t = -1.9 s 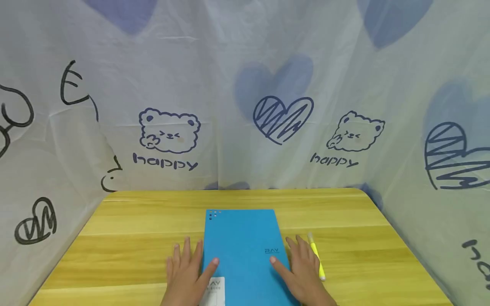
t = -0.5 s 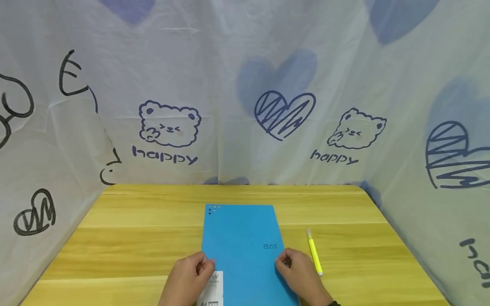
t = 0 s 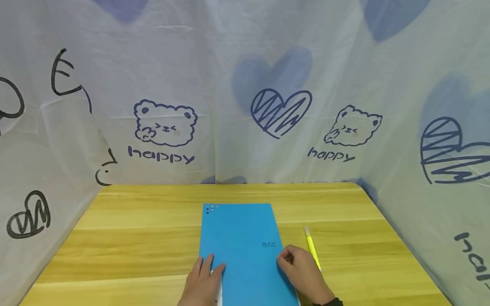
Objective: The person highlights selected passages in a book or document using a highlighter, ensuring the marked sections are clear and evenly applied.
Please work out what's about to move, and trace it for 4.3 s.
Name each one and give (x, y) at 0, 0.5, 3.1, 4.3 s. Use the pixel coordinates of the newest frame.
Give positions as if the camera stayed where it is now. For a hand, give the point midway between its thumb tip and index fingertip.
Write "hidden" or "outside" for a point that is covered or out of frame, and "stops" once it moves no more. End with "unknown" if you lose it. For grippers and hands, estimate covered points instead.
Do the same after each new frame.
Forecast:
blue folder with clipped printed pages: (242, 254) (242, 254) (190, 254) (193, 254)
left hand: (227, 280) (228, 281) (255, 267) (144, 247)
right hand: (275, 253) (276, 252) (294, 237) (289, 237)

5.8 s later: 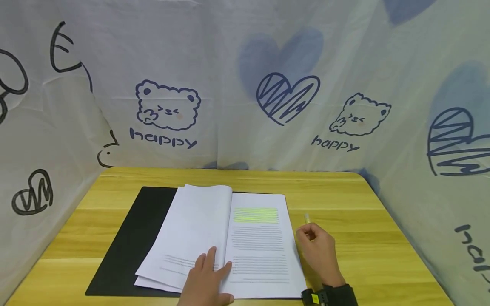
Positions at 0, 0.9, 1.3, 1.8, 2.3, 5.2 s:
yellow highlighter: (309, 221) (309, 221) (314, 240) (295, 236) (272, 283) (296, 246)
clear highlighter cap: (308, 217) (308, 217) (307, 218) (282, 217) (247, 272) hidden
left hand: (231, 275) (228, 272) (229, 273) (230, 259) (247, 271) (245, 282)
right hand: (293, 226) (311, 237) (309, 245) (296, 240) (283, 272) (291, 225)

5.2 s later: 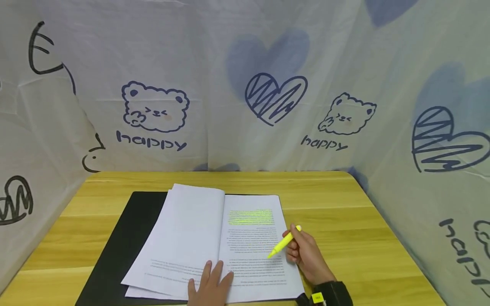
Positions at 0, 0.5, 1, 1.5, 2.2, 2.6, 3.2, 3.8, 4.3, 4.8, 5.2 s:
yellow highlighter: (285, 241) (282, 243) (281, 243) (272, 221) (249, 217) (249, 217) (250, 212) (248, 208) stops
right hand: (283, 225) (280, 226) (278, 227) (263, 216) (241, 217) (240, 218) (242, 211) (241, 207) (239, 209) stops

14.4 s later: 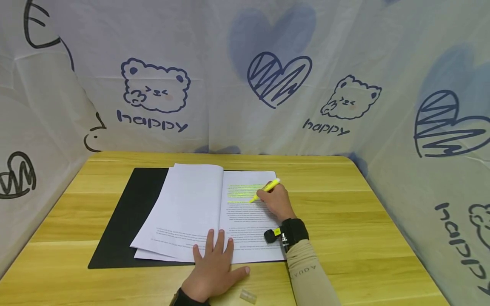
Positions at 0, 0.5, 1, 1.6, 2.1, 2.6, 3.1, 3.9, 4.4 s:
yellow highlighter: (265, 190) (266, 190) (267, 190) (269, 190) (270, 190) (272, 189) (273, 189) (275, 189) (277, 189)
right hand: (259, 191) (260, 191) (261, 191) (262, 191) (264, 191) (265, 191) (266, 191) stops

